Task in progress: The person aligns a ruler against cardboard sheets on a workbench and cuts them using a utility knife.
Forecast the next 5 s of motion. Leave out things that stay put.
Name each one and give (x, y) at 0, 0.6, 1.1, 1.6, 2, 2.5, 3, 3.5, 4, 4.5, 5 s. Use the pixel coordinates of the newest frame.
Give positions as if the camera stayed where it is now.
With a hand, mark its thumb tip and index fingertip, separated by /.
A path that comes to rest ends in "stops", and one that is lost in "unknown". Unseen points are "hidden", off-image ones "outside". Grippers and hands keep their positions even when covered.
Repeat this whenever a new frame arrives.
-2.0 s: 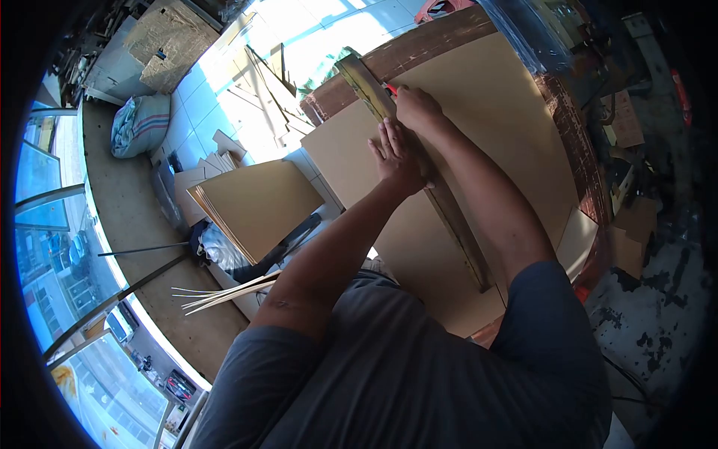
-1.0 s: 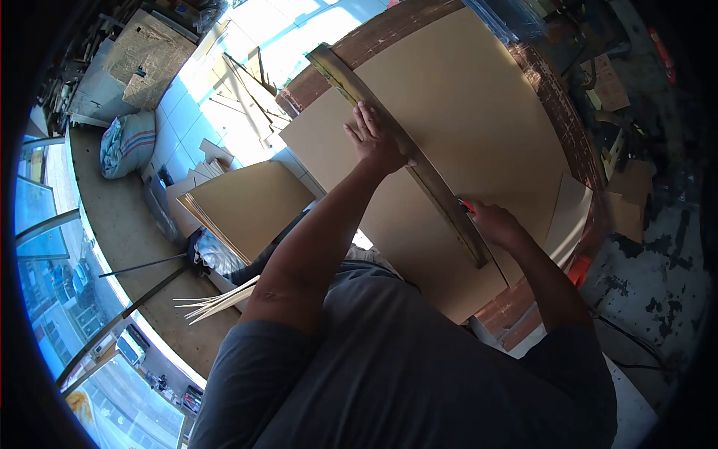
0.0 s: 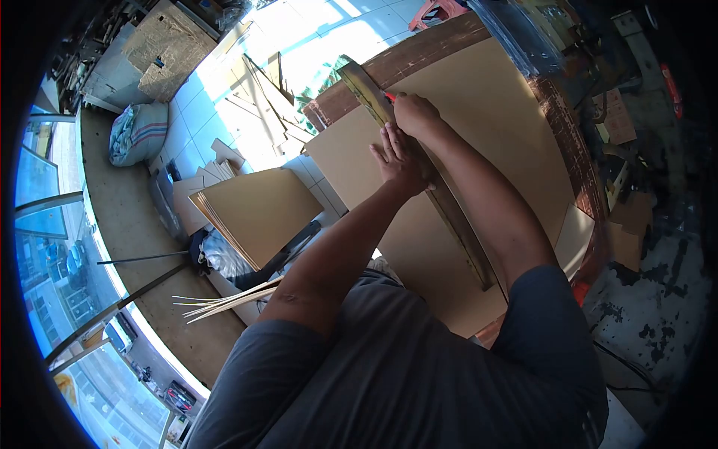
long brass-colored straightedge: (430, 177) (430, 177) (430, 177) (430, 177) (430, 177) (430, 177) (433, 174) (431, 169) (431, 162) (433, 166) (434, 171)
red utility knife: (390, 98) (415, 126) (521, 194) (533, 223) stops
long narrow brown cardboard piece: (406, 232) (406, 232) (406, 232) (406, 232) (406, 232) (406, 232) (406, 232) (404, 222) (412, 226) (444, 257) (550, 300)
right hand: (400, 108)/(403, 108) (436, 145)/(438, 144) (520, 209)/(526, 205) (507, 238)/(532, 232) (470, 228)/(490, 214) (476, 223)/(492, 213) (454, 217)/(471, 205) (454, 210)/(454, 193) (459, 205)/(462, 190) (482, 271)/(491, 250) (533, 347)/(534, 335)

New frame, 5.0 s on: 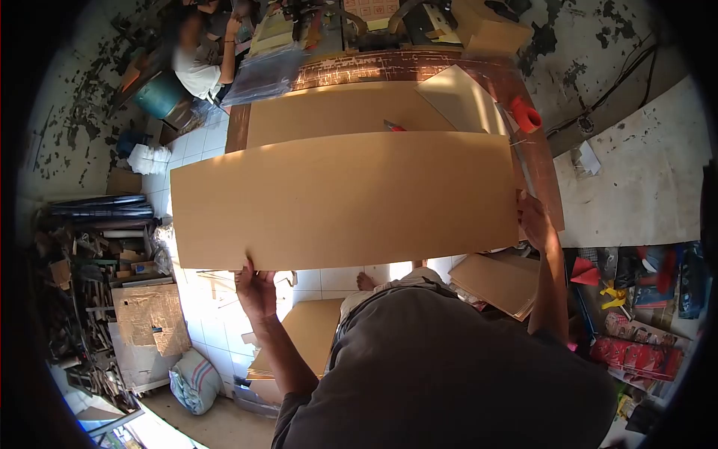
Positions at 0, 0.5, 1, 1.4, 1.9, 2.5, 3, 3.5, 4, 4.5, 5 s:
long brass-colored straightedge: (312, 213) (316, 213) (316, 213) (316, 213) (316, 213) (316, 213) (316, 213) (316, 213) (316, 213) (316, 213) (329, 211)
red utility knife: (396, 127) (396, 127) (396, 127) (396, 127) (396, 127) (396, 127) (396, 127) (396, 127) (400, 134) (454, 175) (469, 194)
long narrow brown cardboard piece: (350, 200) (452, 214) (546, 301) (557, 302) (521, 294) (517, 276) (506, 266) stops
left hand: (245, 262)/(245, 252) (314, 232)/(322, 218) (355, 238)/(362, 233) (356, 233)/(365, 227) (361, 246)/(367, 241) (385, 240)/(388, 236) (375, 239)/(378, 233) (370, 248)/(370, 240) (359, 266)/(359, 257) (331, 230)/(336, 221) (327, 214)/(333, 209)
right hand: (516, 198)/(510, 189) (613, 255)/(605, 245) (678, 311)/(674, 302) (650, 297)/(647, 293) (552, 300)/(554, 306) (538, 292)/(546, 296) (502, 306)/(505, 308) (435, 169)/(436, 162) (406, 141)/(410, 129) (447, 186)/(449, 181) (449, 200)/(451, 196)

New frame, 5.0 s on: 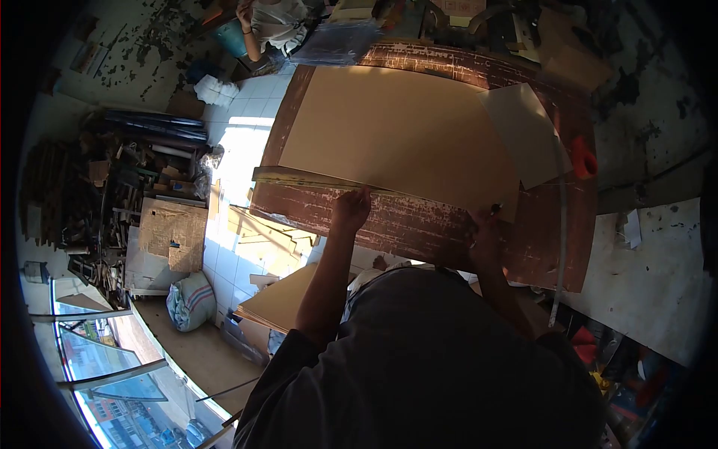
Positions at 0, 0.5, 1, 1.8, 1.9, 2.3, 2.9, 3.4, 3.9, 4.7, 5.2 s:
long brass-colored straightedge: (357, 187) (360, 188) (361, 186) (353, 186) (354, 186) (355, 187) (342, 228) (318, 230) (323, 219) (346, 170) (356, 166)
red utility knife: (494, 218) (495, 210) (500, 203) (498, 202) (498, 200) (501, 198) (501, 220) (453, 227) (461, 241) (526, 197) (553, 160)
large brown cardboard sheet: (398, 132) (398, 132) (406, 132) (393, 130) (393, 131) (391, 131) (391, 158) (373, 168) (370, 175) (381, 166) (381, 166)
left hand: (354, 190)/(360, 187) (380, 196)/(379, 191) (390, 200)/(380, 177) (378, 195)/(370, 171) (378, 196)/(372, 171) (378, 194)/(375, 185) (360, 231)/(361, 228) (334, 231)/(330, 227) (337, 217)/(334, 212) (362, 169)/(361, 166) (397, 164)/(398, 166)
right hand: (472, 217)/(476, 213) (476, 207)/(483, 202) (480, 203)/(486, 198) (480, 201)/(483, 197) (479, 202)/(484, 196) (482, 195)/(485, 190) (487, 228)/(489, 224) (439, 235)/(441, 233) (449, 250)/(448, 249) (524, 183)/(524, 179) (550, 163)/(554, 158)

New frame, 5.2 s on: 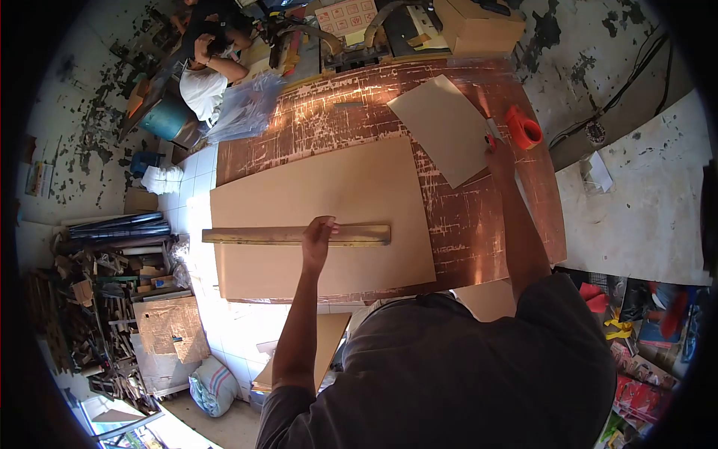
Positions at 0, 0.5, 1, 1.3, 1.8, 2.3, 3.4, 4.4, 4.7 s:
red utility knife: (491, 144) (522, 193) (529, 189) (506, 163) (505, 153) (490, 134) (453, 152) (415, 134) (415, 134)
small grey cardboard template: (442, 128) (442, 128) (454, 127) (452, 126) (449, 124) (446, 125) (382, 197) (371, 197) (374, 197)
thin steel ruler: (519, 191) (518, 187) (523, 186) (522, 175) (524, 185) hidden (521, 186) stops
left hand: (332, 220)/(334, 219) (432, 188)/(436, 189) (459, 169)/(458, 174) (458, 172)/(457, 177) (458, 165)/(458, 170) (457, 164)/(456, 168) (349, 243)/(347, 231) (347, 245)/(336, 221) (352, 248)/(343, 222)
right hand: (489, 149)/(492, 141) (517, 193)/(523, 188) (522, 190)/(528, 183) (499, 163)/(503, 161) (499, 152)/(502, 150) (486, 135)/(490, 130) (440, 150)/(447, 158) (406, 142)/(409, 135) (407, 139)/(410, 134)

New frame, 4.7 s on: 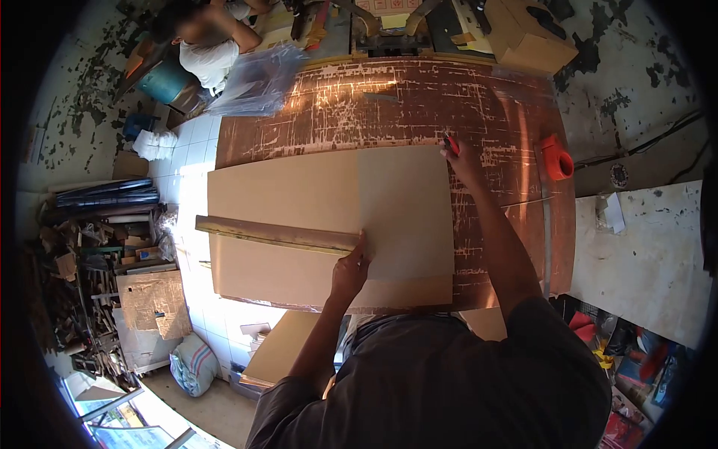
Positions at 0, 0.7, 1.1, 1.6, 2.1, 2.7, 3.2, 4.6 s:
left hand: (370, 260)/(363, 232) (358, 210)/(351, 195) (376, 168)/(356, 146) (375, 165)/(359, 147) (375, 168)/(359, 148) (375, 167)/(357, 148) (374, 166)/(358, 148) (432, 248)/(427, 216)

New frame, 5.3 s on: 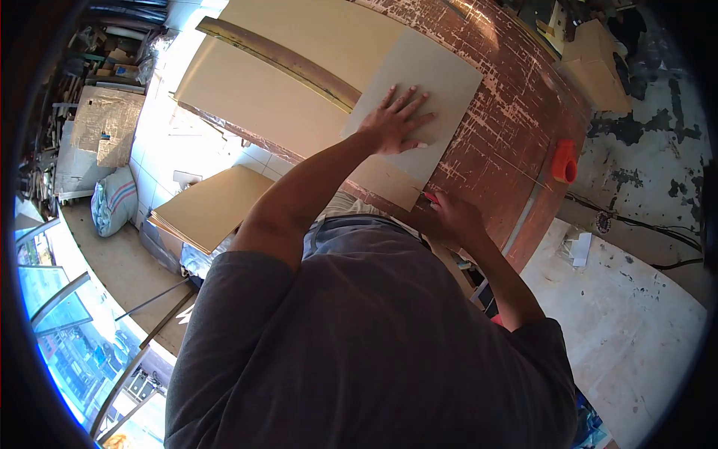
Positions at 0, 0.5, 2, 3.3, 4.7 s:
red utility knife: (431, 198) (400, 169) (426, 184) (427, 184) (435, 189)
right hand: (436, 204)/(440, 200) (408, 176)/(414, 172) (439, 193)/(441, 188) (440, 190)/(441, 187) (444, 193)/(448, 192)

